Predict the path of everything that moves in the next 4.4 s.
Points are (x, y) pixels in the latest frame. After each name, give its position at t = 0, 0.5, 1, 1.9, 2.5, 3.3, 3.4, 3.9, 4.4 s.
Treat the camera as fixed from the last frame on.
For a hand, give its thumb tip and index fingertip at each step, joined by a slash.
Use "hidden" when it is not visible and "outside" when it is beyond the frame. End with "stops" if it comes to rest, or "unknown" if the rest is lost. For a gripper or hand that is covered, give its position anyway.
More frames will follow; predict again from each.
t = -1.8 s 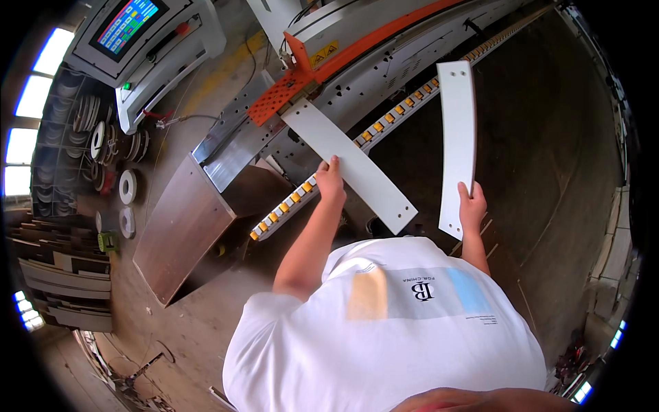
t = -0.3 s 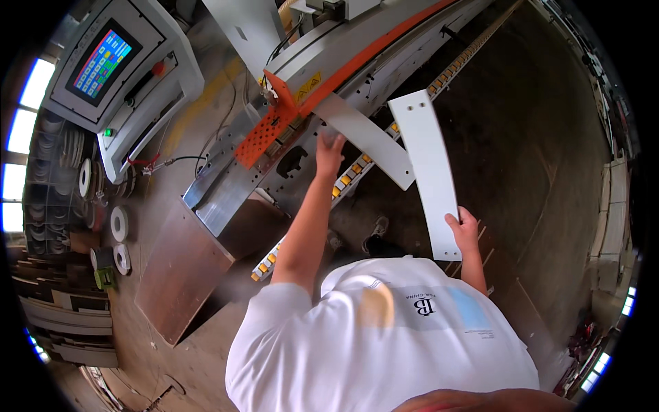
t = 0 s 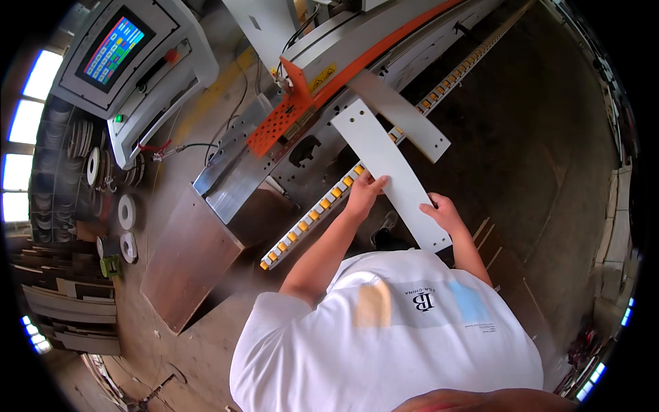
narrow white drilled board: (393, 173) (333, 178) (327, 174) (392, 139) (529, 305) stops
narrow white grooved board: hidden hidden hidden hidden (459, 381) (459, 381) (459, 380) (438, 375) (441, 391)
left hand: (384, 175)/(386, 170) (315, 167)/(300, 161) (312, 168)/(292, 162) (342, 131)/(321, 122) (400, 193)/(399, 195) (359, 274)/(359, 268) (353, 274)/(351, 268) (373, 299)/(369, 291) (394, 302)/(390, 297)
right hand: (422, 207)/(422, 203) (389, 215)/(388, 212) (401, 205)/(398, 203) (446, 233)/(444, 232) (387, 332)/(380, 330) (432, 368)/(428, 371) (435, 370)/(429, 373) (410, 366)/(406, 363) (421, 382)/(416, 381)

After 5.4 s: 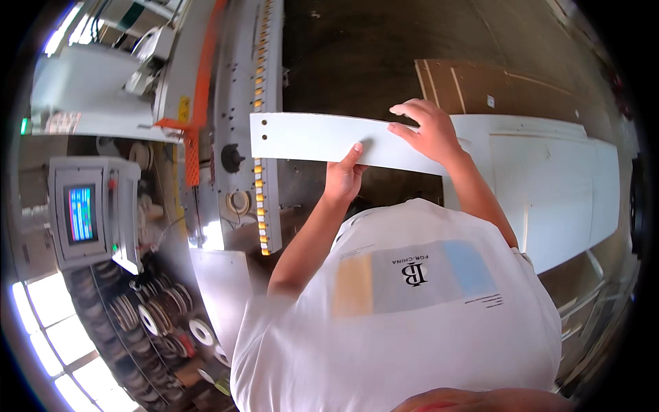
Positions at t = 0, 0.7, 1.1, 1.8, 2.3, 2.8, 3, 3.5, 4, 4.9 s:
narrow white grooved board: (350, 141) (300, 152) (309, 151) (309, 159) (302, 158) (300, 156) stops
small dark utility knife: (111, 206) (111, 206) hidden hidden hidden hidden (287, 140) (278, 152) (311, 138) (281, 145)
left hand: (360, 144)/(356, 130) (289, 155)/(294, 149) (278, 175)/(287, 174) (107, 213)/(105, 212) (102, 202)/(101, 204) (183, 166)/(193, 169) (275, 147)/(275, 156) (278, 153)/(272, 165) (309, 139)/(303, 151) (276, 148)/(275, 161)
right hand: (395, 128)/(400, 114) (386, 127)/(388, 122) (368, 127)/(368, 129) (364, 125)/(370, 121) (361, 135)/(368, 132) (357, 131)/(366, 131) (355, 129)/(362, 131) (354, 133)/(361, 135) (353, 137)/(358, 137) (356, 140)/(361, 138)

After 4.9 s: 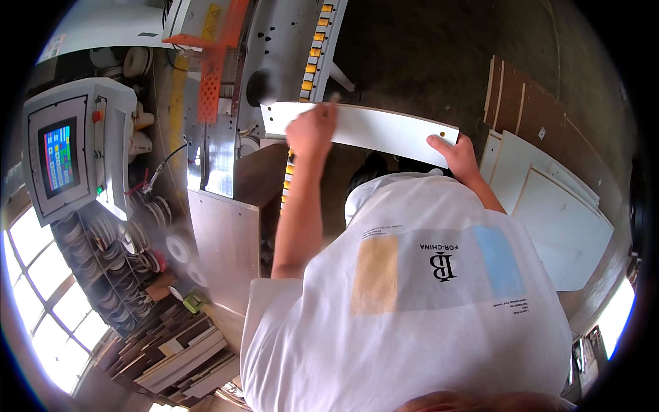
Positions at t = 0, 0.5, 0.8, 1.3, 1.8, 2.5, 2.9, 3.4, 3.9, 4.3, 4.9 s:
narrow white grooved board: (362, 127) (358, 127) (356, 129) (355, 129) (356, 128) (355, 125) (354, 122) (319, 131) (306, 138) (288, 111) (299, 110)
small dark utility knife: (334, 101) (317, 104) (260, 99) (258, 99) (261, 102) (153, 134) (121, 141) (90, 149) stops
left hand: (331, 106)/(321, 117) (314, 107)/(306, 115) (263, 105)/(261, 113) (260, 102)/(259, 111) (261, 108)/(259, 116) (155, 143)/(146, 129) (87, 135)/(79, 126) (280, 124)/(288, 125) (286, 133)/(285, 129) (266, 106)/(269, 105) (272, 127)/(268, 129)
right hand: (432, 138)/(433, 134) (433, 139)/(436, 133) (433, 140)/(436, 132) (435, 142)/(435, 134) (434, 143)/(432, 138) (438, 149)/(433, 138) (442, 148)/(438, 134) (430, 139)/(432, 125) (422, 133)/(419, 105) (399, 128)/(398, 110) (394, 122)/(400, 114)

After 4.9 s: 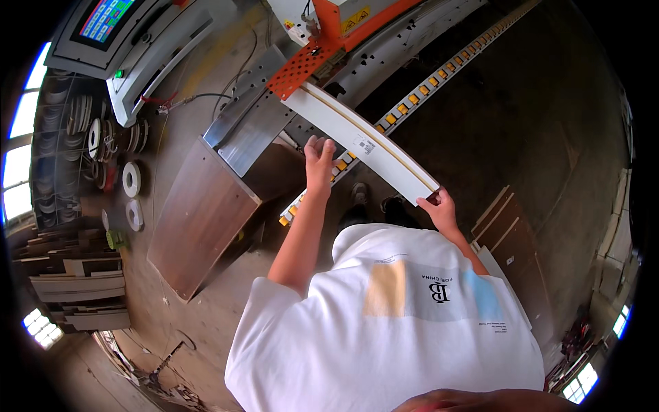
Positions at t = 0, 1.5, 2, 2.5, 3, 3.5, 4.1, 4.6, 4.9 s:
narrow white grooved board: (362, 144) (377, 112) (438, 75) (578, 235) stops
long wide white panel: (498, 326) (498, 326) (498, 326) (498, 326) (498, 326) (498, 326) (469, 345) (488, 348) (489, 331)
left hand: (329, 141)/(316, 138) (344, 110)/(322, 100) (367, 82)/(351, 70) (408, 185)/(409, 185) (401, 201)/(401, 198) (403, 259)/(405, 252) (416, 295)/(432, 300) (432, 297)/(446, 295) (447, 303)/(452, 299)
right hand: (420, 200)/(427, 196) (416, 178)/(413, 167) (446, 150)/(445, 144) (418, 288)/(417, 290) (408, 301)/(403, 298) (446, 307)/(439, 303) (405, 318)/(397, 319) (445, 324)/(439, 325) (444, 321)/(437, 320)

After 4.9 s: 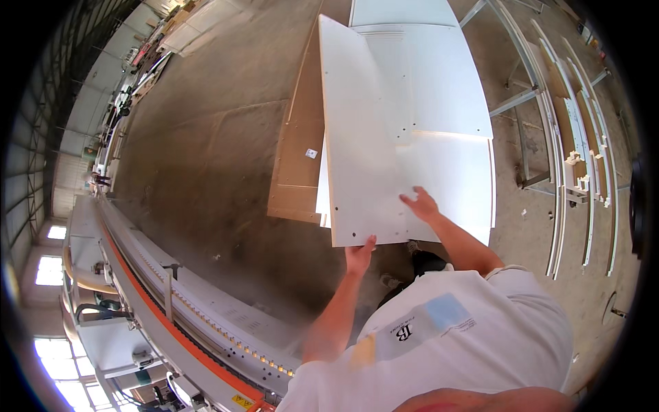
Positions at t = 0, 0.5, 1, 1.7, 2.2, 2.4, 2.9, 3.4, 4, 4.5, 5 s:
long wide white panel: (360, 134) (361, 153) (330, 224) (322, 329) (307, 371) (304, 377) (297, 380) (262, 365) (175, 363) stops
short wide white panel with label: hidden (395, 88) (395, 88) (395, 88) (395, 88) (395, 88) (395, 88) (395, 88) (395, 88) (360, 94) (355, 94)
left hand: (371, 237)/(366, 229) (364, 251)/(362, 242) (337, 334)/(340, 334) (329, 399)/(326, 408) (331, 390)/(322, 395) (328, 394)/(319, 399) (313, 392)/(305, 396) (309, 384)/(298, 387) (336, 380)/(337, 382) (332, 348)/(322, 355) (357, 250)/(357, 248)
right hand: (399, 197)/(410, 192) (411, 201)/(408, 208) (400, 196)/(397, 209) (386, 194)/(387, 197) (379, 235)/(382, 242) (376, 246)/(382, 253) (351, 249)/(359, 252) (326, 251)/(330, 248) (412, 214)/(418, 215) (413, 146)/(416, 152) (401, 164)/(400, 171)

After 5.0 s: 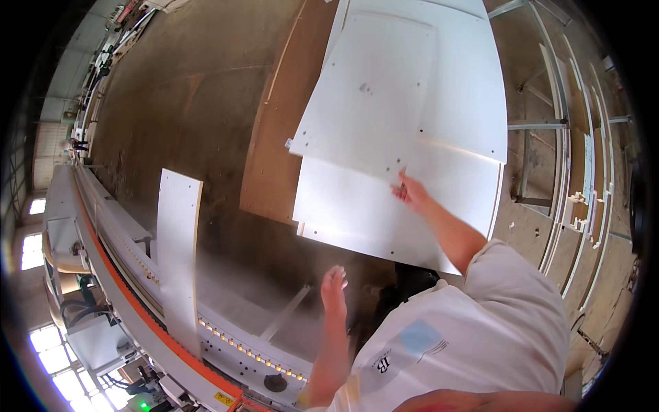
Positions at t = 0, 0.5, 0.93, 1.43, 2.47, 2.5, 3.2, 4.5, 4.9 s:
short wide white panel with label: (366, 93) (360, 201) (331, 304) (327, 408) outside outside outside (254, 388) (254, 388)
left hand: (338, 273)/(338, 267) (340, 287)/(345, 282) (328, 352)/(340, 347) (384, 411)/(386, 403) (419, 406)/(420, 397) (418, 406)/(419, 397) (389, 399)/(392, 390) (382, 354)/(382, 349) (398, 344)/(397, 342)
right hand: (401, 173)/(398, 179) (412, 230)/(405, 237) (416, 226)/(415, 231) (353, 327)/(357, 324) (326, 381)/(329, 375) (325, 381)/(328, 376) (288, 375)/(288, 367) (463, 295)/(468, 289) (486, 228)/(486, 230)

